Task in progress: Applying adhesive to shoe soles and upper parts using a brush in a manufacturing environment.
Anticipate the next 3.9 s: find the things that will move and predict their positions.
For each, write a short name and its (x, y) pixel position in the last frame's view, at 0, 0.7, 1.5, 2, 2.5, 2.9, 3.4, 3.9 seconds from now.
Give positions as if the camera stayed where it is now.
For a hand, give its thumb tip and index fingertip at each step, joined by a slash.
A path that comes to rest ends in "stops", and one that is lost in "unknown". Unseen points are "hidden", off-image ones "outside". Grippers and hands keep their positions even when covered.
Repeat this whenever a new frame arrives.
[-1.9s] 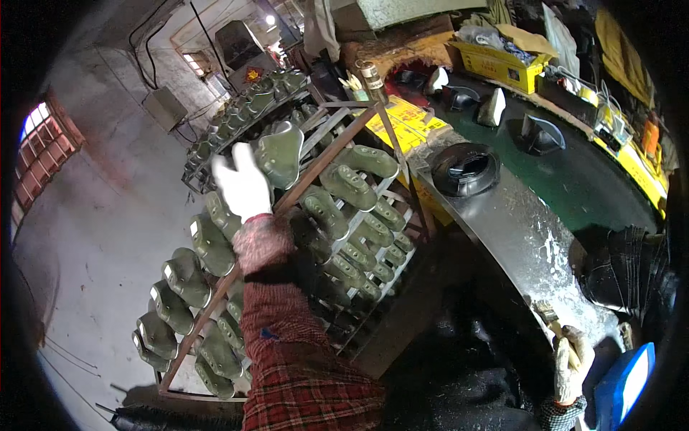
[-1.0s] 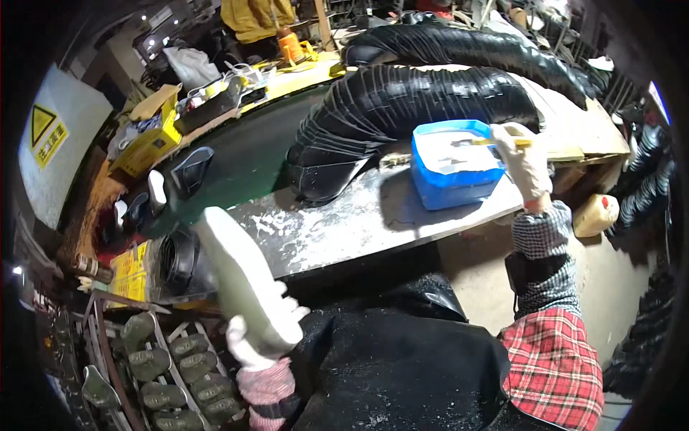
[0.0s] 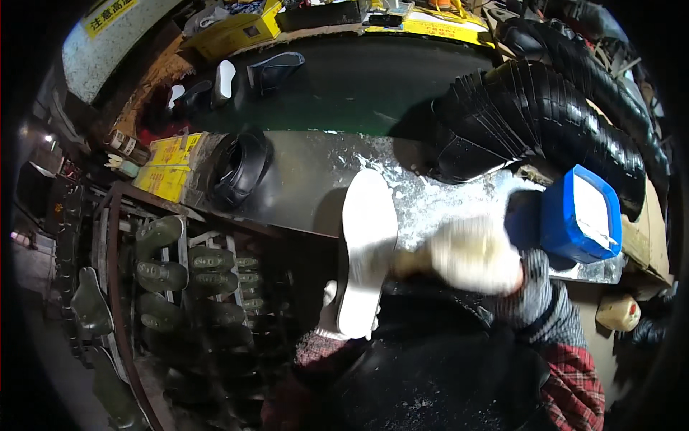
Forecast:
wooden-handled glue brush: (420, 260) (422, 315) (408, 251) (461, 240) (616, 229) (580, 248) (483, 198) (423, 297)
green shoe last with white sole: (366, 250) (367, 240) (344, 216) (292, 70) stops
black shoe upper: (241, 167) (241, 167) (241, 167) (246, 166) (234, 160) (366, 239) (354, 225) (378, 180)
left hand: (322, 284)/(371, 281) (329, 262)/(373, 263) (294, 238)/(346, 242) (229, 171)/(225, 165) (253, 185)/(277, 202) (361, 254)/(365, 247) (361, 236)/(365, 207) (359, 197)/(349, 215)
right hand: (427, 254)/(429, 241) (446, 324)/(442, 308) (435, 272)/(417, 258) (471, 267)/(471, 249) (622, 225)/(620, 225) (594, 256)/(593, 249) (500, 202)/(489, 196) (460, 298)/(447, 277)

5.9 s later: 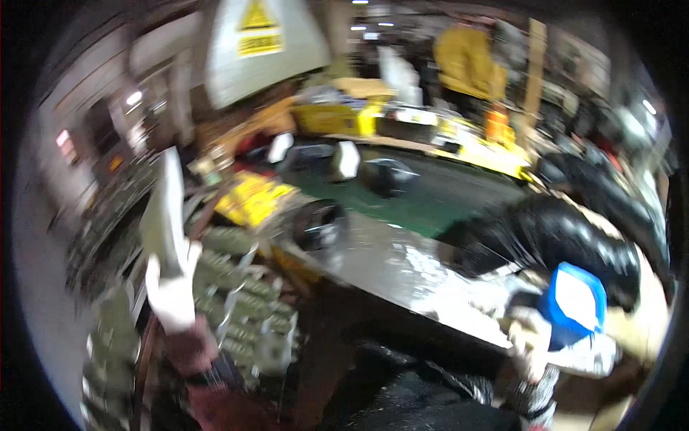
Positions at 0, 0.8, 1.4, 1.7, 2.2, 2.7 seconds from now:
wooden-handled glue brush: (506, 320) (495, 308) (444, 267) (417, 325) (409, 343) (443, 299)
green shoe last with white sole: (165, 215) (389, 310) (396, 309) (401, 303) (392, 306) (384, 291)
left hand: (146, 257)/(165, 236) (348, 323)/(391, 343) (357, 324)/(398, 344) (366, 319)/(397, 327) (361, 319)/(393, 333) (339, 307)/(380, 325)
right hand: (515, 325)/(513, 314) (521, 311)/(517, 302) (448, 274)/(444, 272) (424, 314)/(423, 305) (440, 336)/(434, 330) (453, 315)/(451, 299)

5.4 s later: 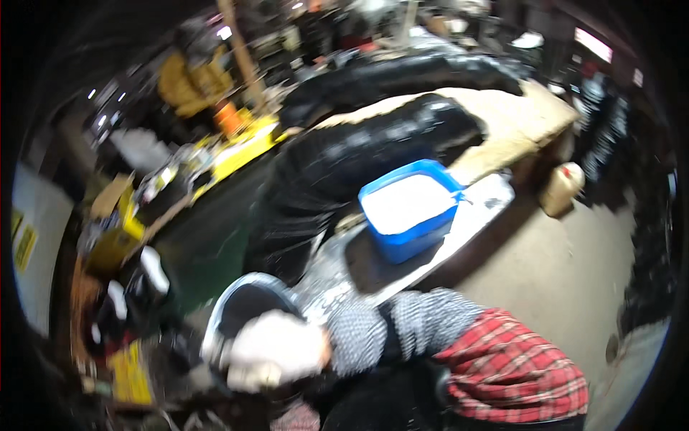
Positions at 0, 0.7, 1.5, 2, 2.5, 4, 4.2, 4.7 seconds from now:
wooden-handled glue brush: (224, 356) (346, 345) (313, 348) (330, 311) (317, 320) hidden (269, 324) (222, 340)
black shoe upper: (253, 312) (244, 326) (247, 357) (198, 266) (157, 281) stops
left hand: (261, 351)/(251, 334) (253, 350)/(249, 338) (250, 363)/(246, 348) (216, 281)/(214, 292) outside (277, 396)/(280, 401) (277, 397)/(282, 399) (285, 430)/(296, 419)
right hand: (261, 376)/(256, 376) (352, 357)/(341, 350) (344, 353)/(326, 345) (349, 312)/(339, 301) (334, 318)/(324, 310) (293, 366)/(272, 361) (289, 366)/(268, 360) (235, 360)/(240, 347)

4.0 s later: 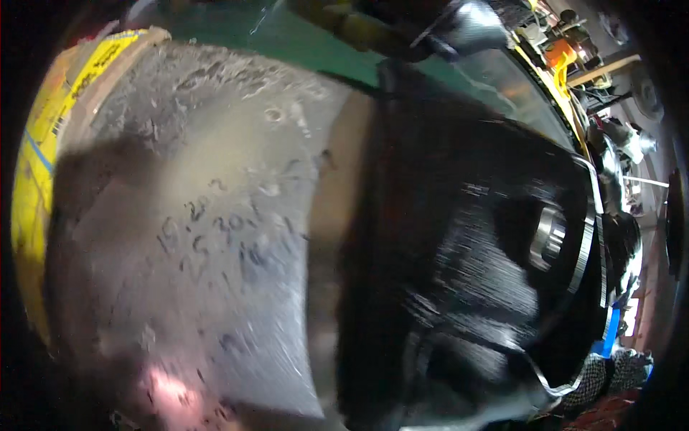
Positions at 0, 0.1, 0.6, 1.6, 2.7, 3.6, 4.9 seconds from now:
wooden-handled glue brush: hidden (543, 350) (547, 364) (612, 358) (580, 406) (593, 344) (568, 381)
green shoe last with white sole: hidden hidden outside (502, 398) (524, 404) (491, 396) (658, 204)
left hand: (241, 295)/(233, 297) (245, 302)/(243, 302) outside/(332, 414) outside/(502, 416) outside (466, 426)/(501, 412) unknown
right hand: (500, 403)/(499, 393) (494, 400)/(495, 390) (530, 406)/(525, 375) (619, 360)/(615, 355) (580, 409)/(575, 407) (595, 351)/(595, 341) (569, 390)/(573, 380)

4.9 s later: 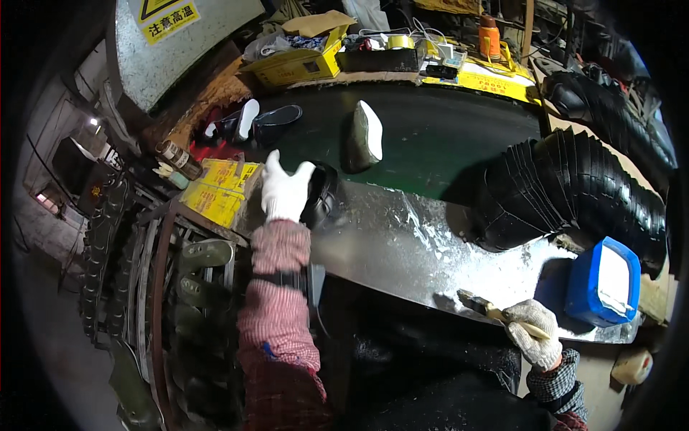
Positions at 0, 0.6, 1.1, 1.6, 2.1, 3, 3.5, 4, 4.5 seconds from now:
wooden-handled glue brush: (495, 314) (646, 278) (625, 334) (490, 274) (462, 302) (463, 383) (500, 354) (510, 365) (495, 354)
black shoe upper: (321, 194) (366, 281) (400, 289) (382, 306) (419, 315) (426, 257) (390, 253) (407, 273) (448, 317)
left hand: (308, 163)/(278, 155) (360, 270)/(365, 241) (400, 308)/(399, 287) (392, 315)/(403, 331) (440, 328)/(442, 338) (405, 268)/(393, 262) (399, 292)/(406, 281) (427, 303)/(423, 307) (481, 344)/(498, 331)
right hand: (507, 331)/(509, 316) (645, 303)/(650, 288) (628, 343)/(631, 338) (498, 294)/(498, 273) (461, 327)/(458, 297) (487, 391)/(481, 370) (518, 362)/(516, 345) (513, 382)/(516, 364) (495, 388)/(493, 357)

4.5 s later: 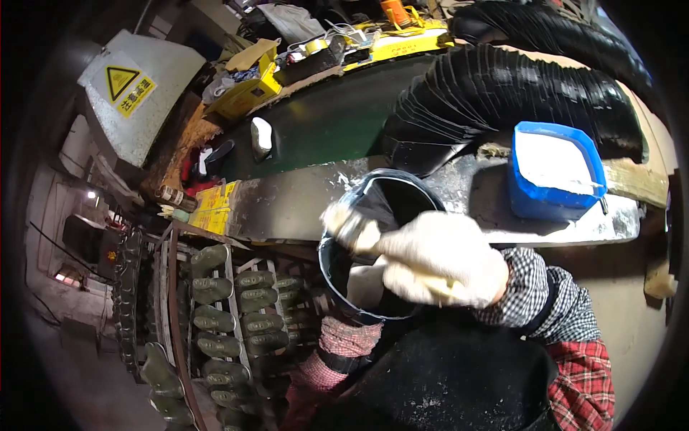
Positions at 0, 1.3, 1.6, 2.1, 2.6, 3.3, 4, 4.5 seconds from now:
wooden-handled glue brush: (371, 241) (344, 202) (365, 195) (353, 208) (338, 210) (575, 166) (374, 222) (374, 191)
green shoe last with white sole: hidden hidden hidden hidden (331, 312) (372, 240) (375, 248) (380, 254)
black shoe upper: (379, 242) (278, 138) stops
left hand: (413, 258)/(429, 243) (334, 305)/(341, 309) (346, 278)/(347, 284) (351, 279)/(355, 285) (316, 296)/(332, 294) (342, 255)/(379, 252) (343, 273)/(389, 277) (347, 274)/(388, 276)
right hand: (392, 278)/(373, 245) (342, 242)/(345, 227) (358, 249)/(358, 240) (355, 245)/(365, 234) (342, 247)/(338, 233) (584, 143)/(587, 148) (386, 227)/(385, 213) (374, 200)/(380, 195)

